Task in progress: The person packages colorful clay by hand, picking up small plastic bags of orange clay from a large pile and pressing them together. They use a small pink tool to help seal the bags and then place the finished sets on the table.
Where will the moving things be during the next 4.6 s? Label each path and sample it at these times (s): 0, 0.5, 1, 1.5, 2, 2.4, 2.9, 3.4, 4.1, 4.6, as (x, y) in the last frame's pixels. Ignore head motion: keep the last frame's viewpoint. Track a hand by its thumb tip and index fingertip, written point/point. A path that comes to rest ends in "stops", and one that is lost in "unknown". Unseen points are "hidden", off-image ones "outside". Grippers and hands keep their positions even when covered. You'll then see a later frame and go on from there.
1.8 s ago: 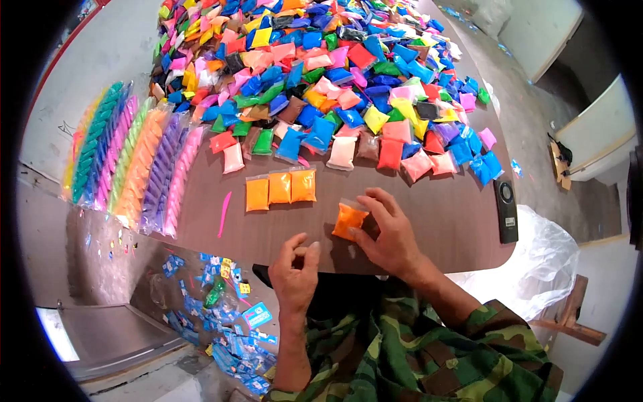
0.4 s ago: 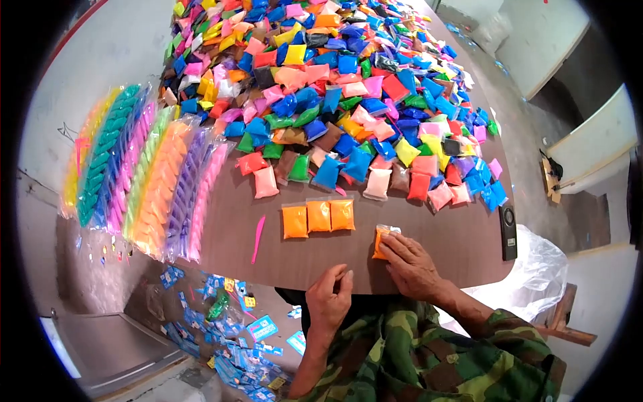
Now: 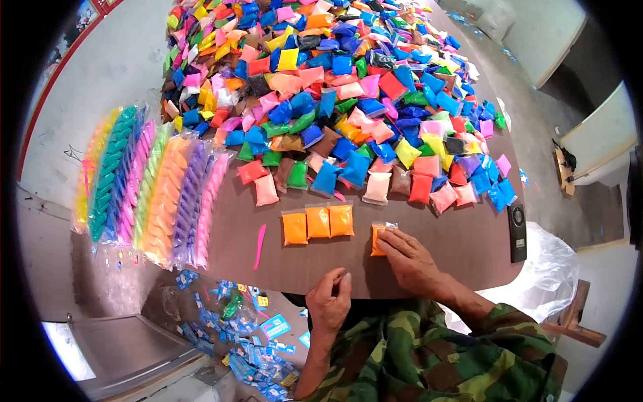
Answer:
small bag of orange clay: (383, 240) (296, 229) stops
small bag of orange clay: (358, 137) (358, 137) (358, 137) (358, 137) (358, 137) (353, 104) (372, 193) (371, 265) (367, 257) (375, 232)
left hand: (347, 276)/(342, 271) (343, 280)/(336, 273) (342, 281)/(337, 279) (342, 284)/(337, 281) (344, 280)/(340, 276) (346, 279)/(340, 275) (356, 264)/(341, 251) (371, 275)/(367, 265) (372, 262)/(363, 254) (382, 230)/(374, 229)
right hand: (394, 257)/(381, 242) (326, 247)/(305, 230) (304, 246)/(287, 230) (301, 248)/(284, 229) (371, 139)/(375, 138) (364, 93)/(370, 97) (392, 172)/(391, 193) (382, 272)/(373, 257) (384, 258)/(374, 254) (389, 225)/(378, 220)

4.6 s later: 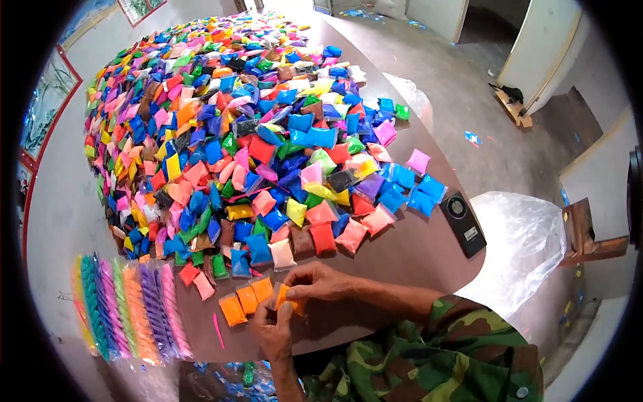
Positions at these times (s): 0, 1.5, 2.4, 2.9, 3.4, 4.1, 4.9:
small bag of orange clay: (287, 299) (289, 282) (287, 280) (288, 279) (289, 278) (294, 286) (296, 301)
left hand: (284, 301)/(282, 299) (290, 286)/(288, 289) (289, 287)/(288, 290) (291, 290)/(288, 291) (290, 290)/(288, 290) (291, 295)/(288, 295) (286, 303)/(286, 303)
right hand: (289, 295)/(283, 290) (292, 277)/(286, 277) (290, 277)/(286, 276) (290, 280)/(284, 275) (288, 279)/(285, 274) (292, 284)/(286, 280) (291, 297)/(284, 298)

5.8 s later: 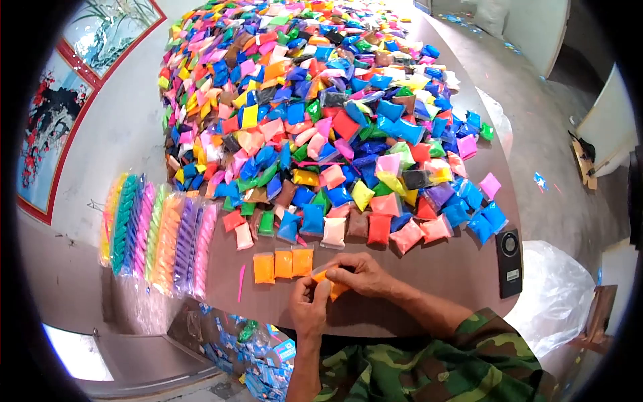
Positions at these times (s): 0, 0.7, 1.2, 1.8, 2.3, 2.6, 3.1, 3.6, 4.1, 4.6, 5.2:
left hand: (325, 280)/(321, 280) (316, 280)/(312, 277) (316, 278)/(309, 277) (321, 279)/(311, 279) (320, 279)/(311, 277) (319, 280)/(312, 279) (319, 281)/(313, 276) (319, 279)/(313, 276) (317, 285)/(310, 277) (316, 285)/(312, 282) (312, 284)/(309, 281)
right hand: (329, 274)/(321, 273) (328, 279)/(319, 271) (326, 284)/(320, 276) (327, 286)/(324, 283) (329, 280)/(324, 275) (330, 279)/(325, 275) (330, 276)/(324, 273) (328, 277)/(323, 272) (326, 280)/(321, 276) (326, 282)/(324, 278) (326, 288)/(322, 279)

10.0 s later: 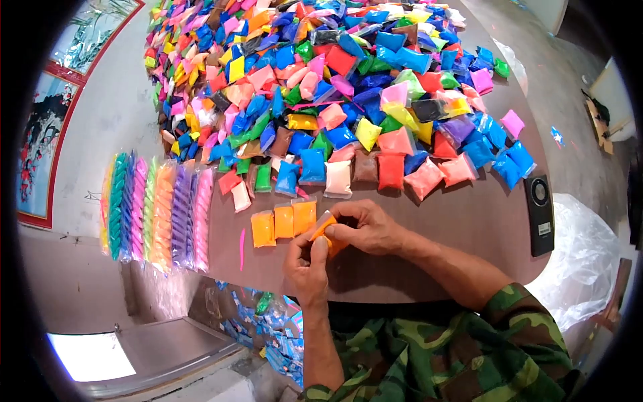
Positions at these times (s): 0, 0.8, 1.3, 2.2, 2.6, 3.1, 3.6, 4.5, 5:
small bag of orange clay: (327, 233) (319, 227) (317, 227) (318, 234) (322, 238) (325, 246) (319, 239) (324, 236) (324, 256)
left hand: (320, 239)/(316, 229) (319, 240)/(317, 239) (318, 241)/(316, 233) (312, 243)/(312, 237) (305, 241)/(307, 237) (317, 244)/(312, 237) (323, 245)/(317, 241) (325, 247)/(318, 242) (323, 261)/(319, 254)
right hand: (330, 229)/(326, 229) (326, 238)/(323, 223) (326, 241)/(324, 223) (328, 245)/(321, 231) (324, 246)/(319, 232) (325, 231)/(322, 231) (325, 234)/(320, 229) (322, 232)/(312, 230) (320, 249)/(315, 245)

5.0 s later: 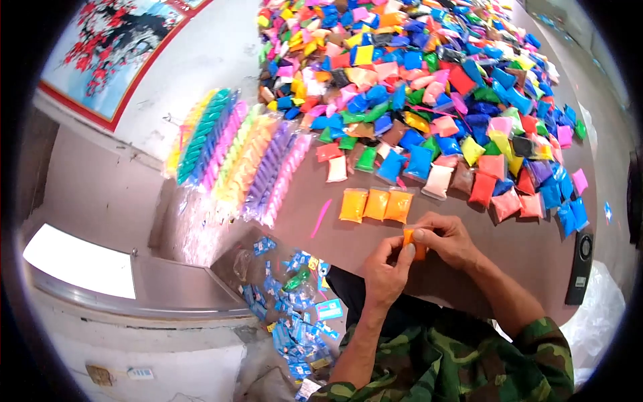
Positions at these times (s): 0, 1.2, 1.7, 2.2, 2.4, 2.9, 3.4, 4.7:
small bag of orange clay: (414, 242) (398, 266) (398, 266) (399, 263) (398, 264) (399, 257) (401, 259) (396, 257)
left hand: (411, 247)/(407, 240) (399, 273)/(395, 264) (395, 273)/(392, 266) (398, 268)/(395, 263) (395, 268)/(393, 265) (399, 263)/(393, 256) (397, 265)/(394, 260) (394, 268)/(392, 263)
right hand: (415, 233)/(409, 230) (406, 262)/(402, 257) (402, 262)/(401, 255) (405, 257)/(403, 253) (402, 260)/(401, 255) (403, 254)/(403, 248) (406, 253)/(405, 248) (404, 256)/(400, 245)

